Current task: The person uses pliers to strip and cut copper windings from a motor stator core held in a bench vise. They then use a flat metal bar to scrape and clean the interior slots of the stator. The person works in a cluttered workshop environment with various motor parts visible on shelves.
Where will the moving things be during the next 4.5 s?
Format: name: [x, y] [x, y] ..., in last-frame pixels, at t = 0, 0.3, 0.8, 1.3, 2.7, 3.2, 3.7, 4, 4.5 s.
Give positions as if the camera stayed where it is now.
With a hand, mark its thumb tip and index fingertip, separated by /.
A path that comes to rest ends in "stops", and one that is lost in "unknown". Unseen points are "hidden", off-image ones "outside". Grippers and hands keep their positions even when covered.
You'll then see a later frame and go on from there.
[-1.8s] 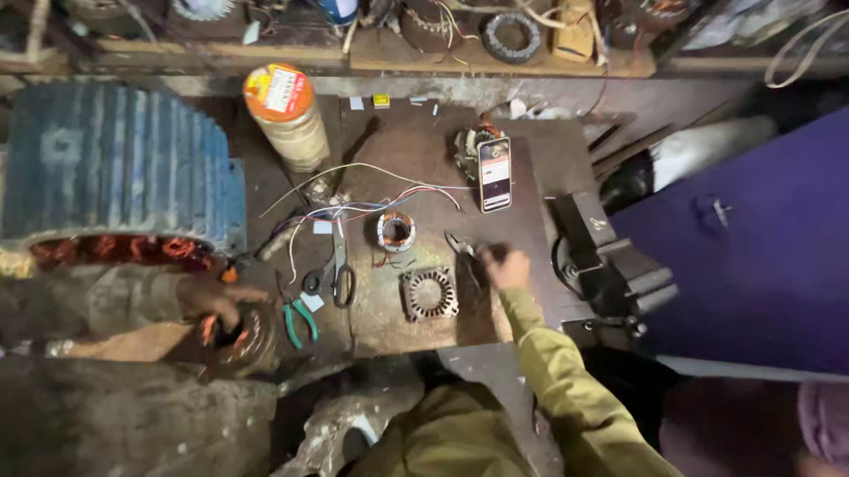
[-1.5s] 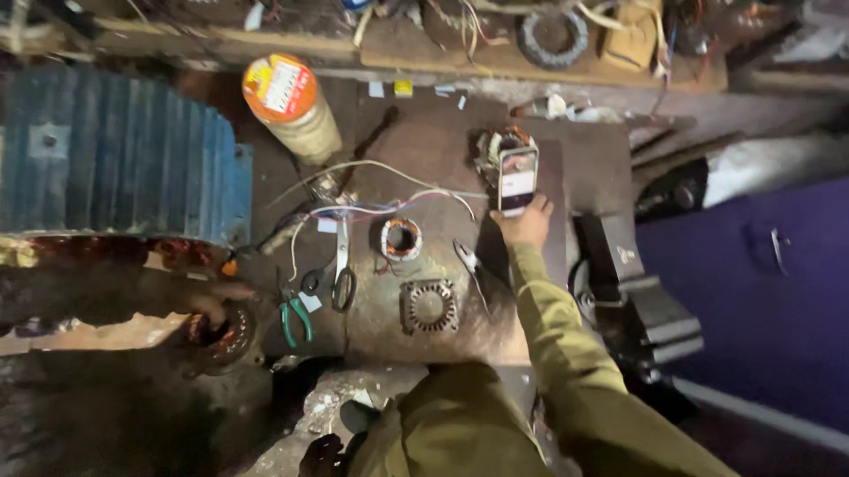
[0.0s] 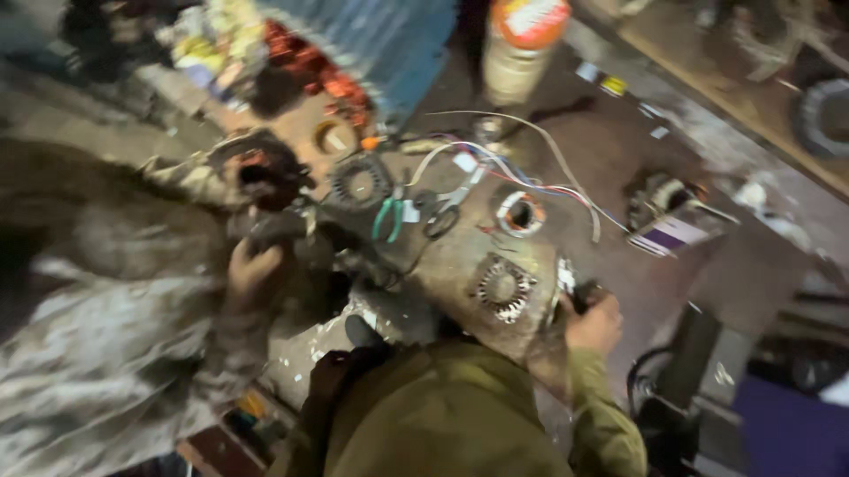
metal pliers with dark handles: [565, 291] [565, 291] [571, 311] [474, 154] outside outside [226, 179] [126, 352] outside
square rusty stator core with copper windings: hidden hidden hidden hidden outside [171, 165] outside outside outside
thin flat metal bar: hidden hidden hidden [498, 145] outside outside hidden hidden hidden
left hand: [356, 353]/[350, 353] [352, 350]/[347, 347] [311, 340]/[310, 340] [318, 230]/[322, 231] outside [107, 168]/[166, 130] outside outside outside
right hand: [562, 298]/[595, 295] [568, 303]/[583, 291] [569, 291]/[576, 302] [471, 139]/[457, 138] outside outside [117, 119]/[144, 100] [28, 373]/[45, 341] outside

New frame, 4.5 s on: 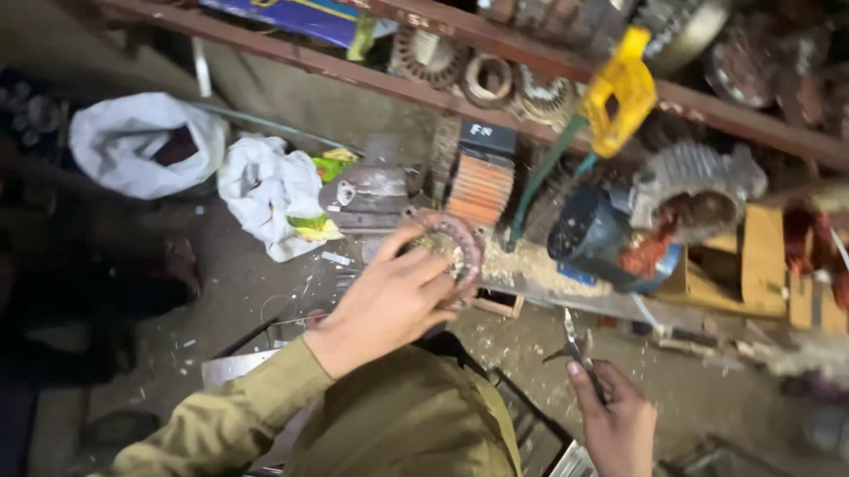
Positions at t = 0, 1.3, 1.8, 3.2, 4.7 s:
metal pliers with dark handles: [576, 350] [509, 233] [483, 218] [429, 162] [445, 175]
square rusty stator core with copper windings: [440, 258] [389, 183] [349, 189] [357, 36] [391, 118]
left hand: [448, 321]/[445, 292] [377, 191]/[345, 167] [360, 198]/[306, 181] outside [372, 31]/[349, 73]
right hand: [572, 364]/[581, 364] [503, 243]/[506, 258] [476, 231]/[476, 242] [411, 145]/[399, 136] [430, 178]/[450, 188]

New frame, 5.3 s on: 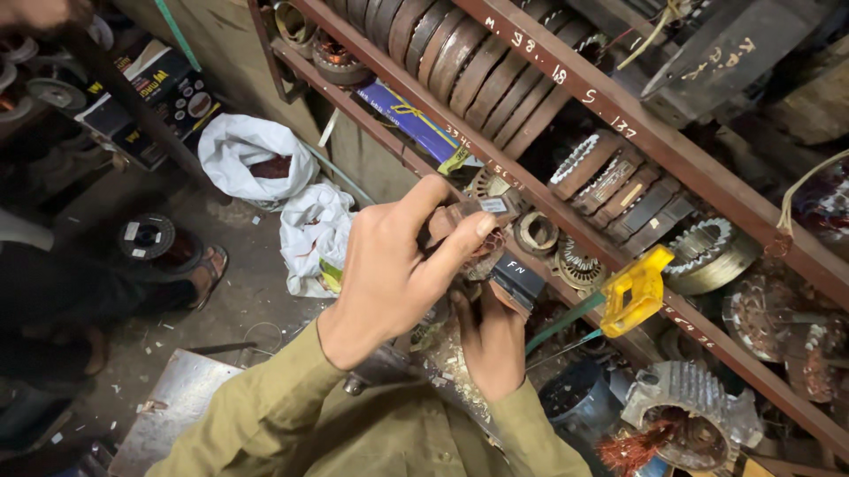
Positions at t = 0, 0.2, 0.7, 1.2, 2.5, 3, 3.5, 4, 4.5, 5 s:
metal pliers with dark handles: [472, 291] [468, 299] [468, 299] [467, 299] [474, 305] [478, 310] [469, 296] [460, 281] [487, 267] [480, 295]
square rusty stator core with copper windings: [467, 236] [472, 240] [490, 241] [469, 235] [452, 257] [451, 241] [484, 242] [460, 204] [499, 183] [482, 226]
left hand: [485, 221]/[443, 227] [487, 231]/[451, 229] [508, 213]/[476, 204] [500, 180]/[464, 187] [441, 223]/[419, 237] [465, 216]/[433, 219] [526, 221]/[466, 214] [501, 189]/[451, 189] [513, 159]/[469, 177] [501, 184]/[464, 195]
right hand: [460, 296]/[471, 273] [451, 298]/[458, 287] [458, 272]/[466, 253] [463, 273]/[468, 261] [468, 302]/[475, 278] [470, 307]/[475, 307] [472, 286]/[481, 262] [456, 285]/[463, 261] [463, 283]/[467, 271] [465, 297]/[480, 281]

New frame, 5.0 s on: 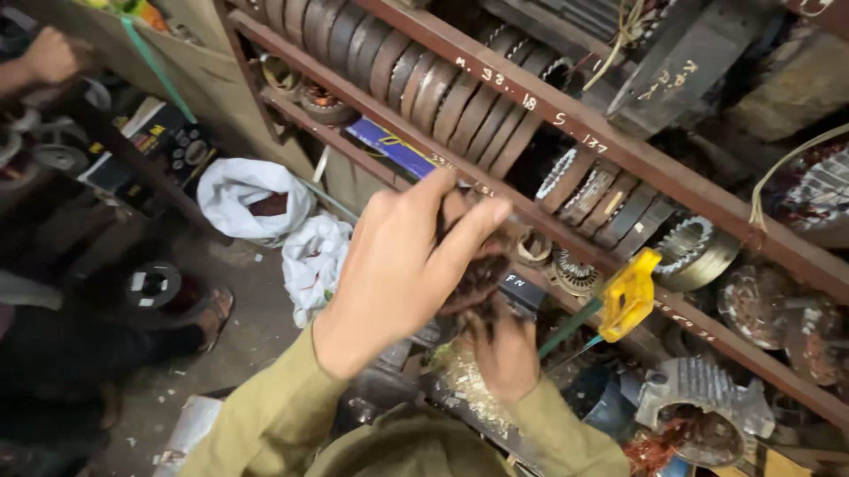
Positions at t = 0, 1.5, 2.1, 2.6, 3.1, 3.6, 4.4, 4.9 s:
metal pliers with dark handles: [483, 313] [473, 289] [466, 304] [462, 314] [474, 315] [474, 321] [470, 325] [475, 313]
square rusty stator core with copper windings: [471, 252] [462, 245] [468, 258] [445, 262] [443, 271] [444, 273] [458, 275] [483, 264]
left hand: [482, 213]/[451, 224] [486, 257]/[478, 205] [488, 221]/[479, 193] [466, 218]/[455, 212] [464, 214]/[451, 220] [442, 218]/[430, 230] [463, 275]/[450, 239] [483, 281]/[467, 222]
right hand: [468, 317]/[481, 299] [467, 301]/[465, 295] [463, 299]/[466, 289] [459, 306]/[454, 289] [468, 312]/[471, 311] [456, 323]/[467, 332] [459, 321]/[465, 294] [469, 300]/[471, 282]

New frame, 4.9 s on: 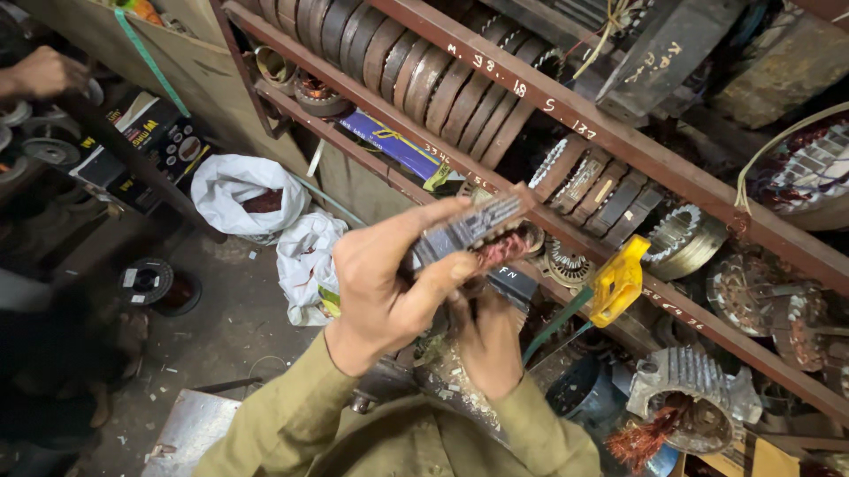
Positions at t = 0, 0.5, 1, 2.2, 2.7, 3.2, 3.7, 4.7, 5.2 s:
metal pliers with dark handles: [466, 298] [464, 283] [473, 278] [454, 308] [458, 305] [447, 318] [468, 319] [450, 295] [451, 290]
square rusty stator core with copper windings: [472, 238] [456, 205] [470, 200] [420, 258] [414, 256] [431, 265] [471, 277] [431, 234] [430, 216]
left hand: [471, 255]/[456, 198] [448, 189]/[434, 188] [450, 193]/[446, 180] [398, 204]/[419, 222] [411, 234]/[406, 222] [401, 260]/[403, 234] [439, 272]/[437, 232] [467, 194]/[444, 186] [465, 174]/[429, 181]
right hand: [460, 285]/[462, 268] [455, 280]/[458, 273] [460, 284]/[460, 277] [442, 309]/[449, 308] [452, 312]/[454, 295] [433, 318]/[433, 311] [468, 299]/[464, 286] [445, 284]/[445, 283] [446, 284]/[448, 276]

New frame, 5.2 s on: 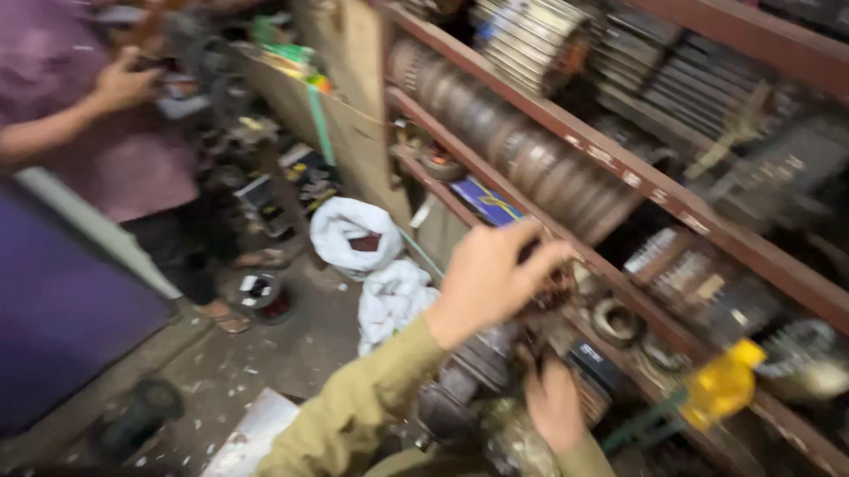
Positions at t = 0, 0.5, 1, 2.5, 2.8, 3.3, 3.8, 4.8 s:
metal pliers with dark handles: [536, 355] [540, 363] [548, 354] [524, 367] [559, 377] [535, 377] [528, 382] [551, 362]
square rusty stator core with copper windings: [541, 272] [558, 280] [563, 271] [514, 306] [580, 288] [562, 292] [536, 314] [581, 285]
left hand: [580, 241]/[544, 243] [587, 250]/[560, 251] [583, 244]/[563, 247] [530, 262]/[516, 276] [582, 256]/[562, 267] [589, 252]/[568, 262] [545, 274]/[524, 283] [567, 308]/[549, 272]
right hand: [531, 347]/[535, 341] [532, 358]/[535, 348] [539, 353]/[543, 344] [517, 383]/[524, 383] [548, 374]/[550, 380] [529, 372]/[530, 359] [513, 385]/[516, 394] [535, 349]/[534, 344]

